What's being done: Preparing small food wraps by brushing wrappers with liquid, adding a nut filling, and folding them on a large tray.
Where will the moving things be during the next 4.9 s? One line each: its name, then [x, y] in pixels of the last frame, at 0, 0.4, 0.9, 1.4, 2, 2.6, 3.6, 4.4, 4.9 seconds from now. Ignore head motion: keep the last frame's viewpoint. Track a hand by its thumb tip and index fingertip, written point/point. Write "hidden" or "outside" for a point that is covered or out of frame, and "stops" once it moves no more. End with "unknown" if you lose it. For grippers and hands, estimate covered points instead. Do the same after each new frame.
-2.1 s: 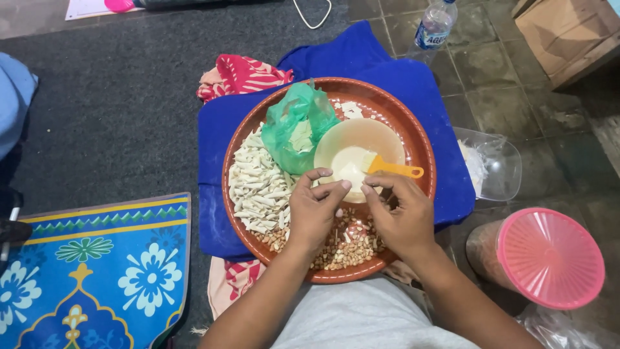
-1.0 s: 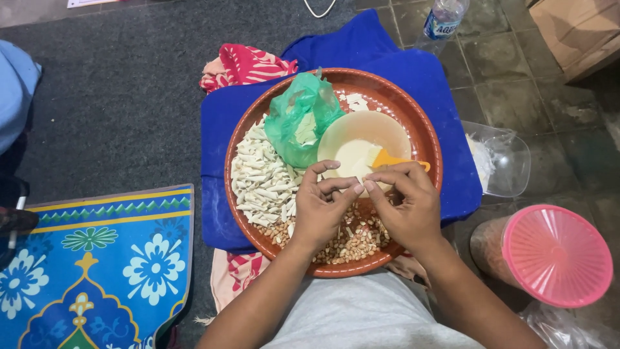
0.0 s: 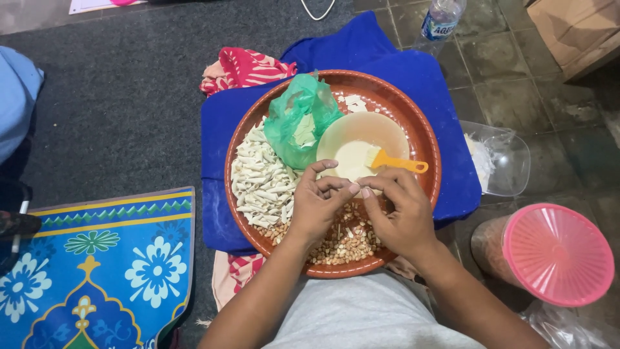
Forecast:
right hand: [366, 189]/[359, 182] [361, 193]/[356, 184] [370, 187]/[366, 170] [369, 185]/[366, 176] [367, 185]/[363, 181] [363, 191]/[359, 187] [372, 200]/[356, 190] [365, 198]/[360, 190] [364, 196]/[363, 190]

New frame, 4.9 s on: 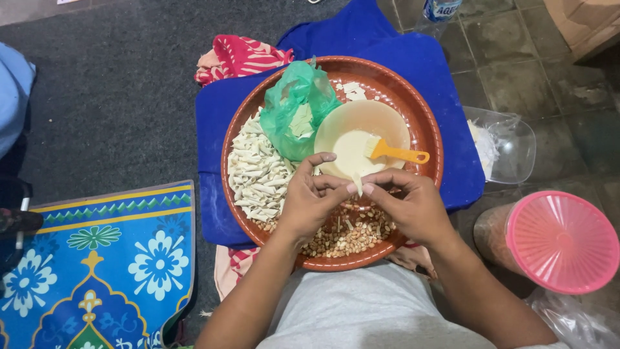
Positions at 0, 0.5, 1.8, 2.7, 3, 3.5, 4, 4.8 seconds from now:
small folded white wrap: [358, 186] [350, 180] [340, 194] [329, 177] [327, 176] [330, 178] [335, 181] [345, 187]
left hand: [355, 189]/[333, 158] [343, 181]/[324, 151] [339, 197]/[322, 157] [323, 179]/[322, 159] [321, 176]/[322, 160] [323, 177]/[323, 161] [330, 181]/[329, 162] [342, 189]/[334, 167]
right hand: [364, 190]/[363, 184] [365, 189]/[359, 171] [355, 209]/[348, 188] [360, 207]/[342, 185] [354, 208]/[335, 186] [353, 211]/[334, 197] [356, 207]/[338, 194] [363, 205]/[348, 185]

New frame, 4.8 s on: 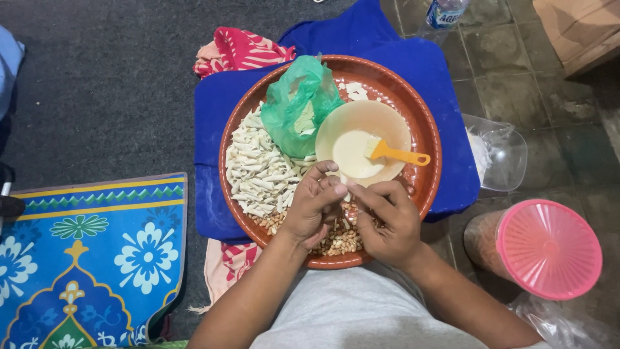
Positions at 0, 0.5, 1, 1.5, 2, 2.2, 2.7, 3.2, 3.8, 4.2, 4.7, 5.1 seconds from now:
small folded white wrap: [345, 186] [344, 188] [340, 186] [343, 190] [343, 192] [335, 190] [341, 200] [333, 191] [335, 175] [338, 161] [346, 162] [347, 161]
orange pastry brush: [396, 154] [396, 154] [396, 154] [396, 154] [396, 154] [396, 154] [396, 154] [396, 154] [386, 161] [397, 159] [405, 164] [401, 166]
left hand: [342, 188]/[334, 166] [341, 188]/[332, 168] [335, 191]/[328, 172] [342, 196]/[328, 175] [344, 197]/[329, 172] [339, 195]/[324, 167] [344, 212]/[333, 172] [335, 198]/[322, 165] [338, 181]/[320, 157] [342, 167]/[317, 151] [351, 169]/[324, 151] [350, 166]/[323, 150]
right hand: [362, 205]/[350, 185] [360, 209]/[352, 186] [355, 207]/[347, 189] [361, 205]/[350, 188] [368, 199]/[357, 184] [378, 190]/[369, 179] [360, 203]/[343, 193] [423, 163]/[464, 141] [397, 167]/[391, 153] [435, 172]/[421, 161] [454, 174]/[437, 165] [447, 175]/[431, 168]

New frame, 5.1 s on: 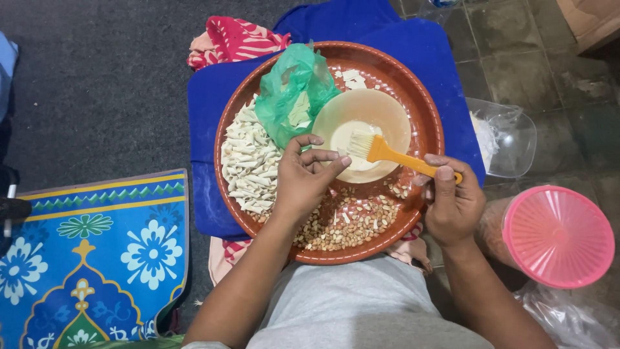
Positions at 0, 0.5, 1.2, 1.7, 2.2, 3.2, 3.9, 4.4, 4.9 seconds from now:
small folded white wrap: [344, 154] [344, 152] [343, 154] [349, 168] [358, 175] [363, 179] [359, 175] [355, 180] [237, 190]
orange pastry brush: [399, 158] [398, 159] [399, 157] [391, 148] stops
left hand: [347, 160]/[319, 143] [348, 158]/[320, 142] [346, 158]/[320, 143] [350, 171]/[333, 149] [356, 178]/[341, 149] [359, 181]/[344, 152] [354, 179]/[338, 148] [352, 184]/[336, 149] [235, 192]/[207, 166]
right hand: [447, 166]/[432, 159] [444, 170]/[429, 162] [439, 168]/[424, 157] [410, 157]/[416, 133] [373, 189]/[365, 173] [377, 188]/[370, 172] [372, 186]/[365, 172] [367, 194]/[362, 177] [375, 207]/[367, 196]

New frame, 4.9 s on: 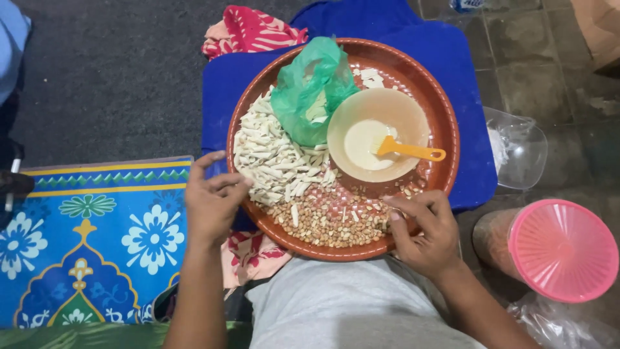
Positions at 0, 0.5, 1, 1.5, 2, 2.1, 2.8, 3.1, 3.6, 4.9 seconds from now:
green plastic bag: [312, 89] [312, 89] [312, 89] [312, 89] [312, 89] [312, 89] [312, 89] [312, 89] [326, 70] [320, 79]
left hand: [250, 184]/[223, 156] [244, 184]/[216, 163] [244, 180]/[212, 158] [244, 181]/[214, 160] [244, 182]/[216, 163] [244, 183]/[216, 164] [233, 182]/[208, 166] [235, 172]/[221, 156] [314, 113]/[335, 94] [310, 78]/[310, 78]
right hand: [394, 211]/[387, 199] [377, 230]/[369, 215] [379, 222]/[369, 216] [371, 223]/[361, 217] [368, 222]/[360, 217] [369, 223]/[360, 217] [369, 222]/[361, 216] [364, 222]/[357, 216] [359, 229]/[358, 214] [359, 232]/[358, 215]

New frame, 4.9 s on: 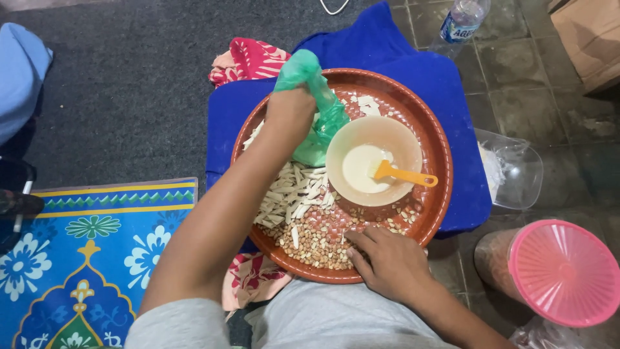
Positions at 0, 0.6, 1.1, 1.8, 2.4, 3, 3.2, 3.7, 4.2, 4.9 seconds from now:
orange pastry brush: [403, 175] [403, 175] [403, 175] [403, 175] [392, 168] [414, 164] [418, 165] [413, 162] [409, 172] [405, 174]
small square white wrapper: hidden hidden hidden [328, 107] [336, 137] [352, 139] [356, 143] [366, 156] [363, 143] [362, 146]
left hand: [306, 104]/[306, 104] [273, 106]/[271, 100] [342, 95]/[340, 93] [328, 108]/[336, 93] [332, 138]/[329, 127] [345, 142]/[334, 130] [349, 147]/[337, 132] [360, 155]/[350, 135] [352, 143]/[341, 128] [353, 148]/[343, 132]
right hand: [354, 251]/[353, 235] [352, 250]/[351, 234] [352, 253]/[351, 237] [410, 228]/[449, 202] [397, 176]/[406, 147] [435, 175]/[426, 161] [448, 179]/[436, 164] [441, 181]/[431, 166] [436, 190]/[427, 175] [429, 198]/[426, 184]

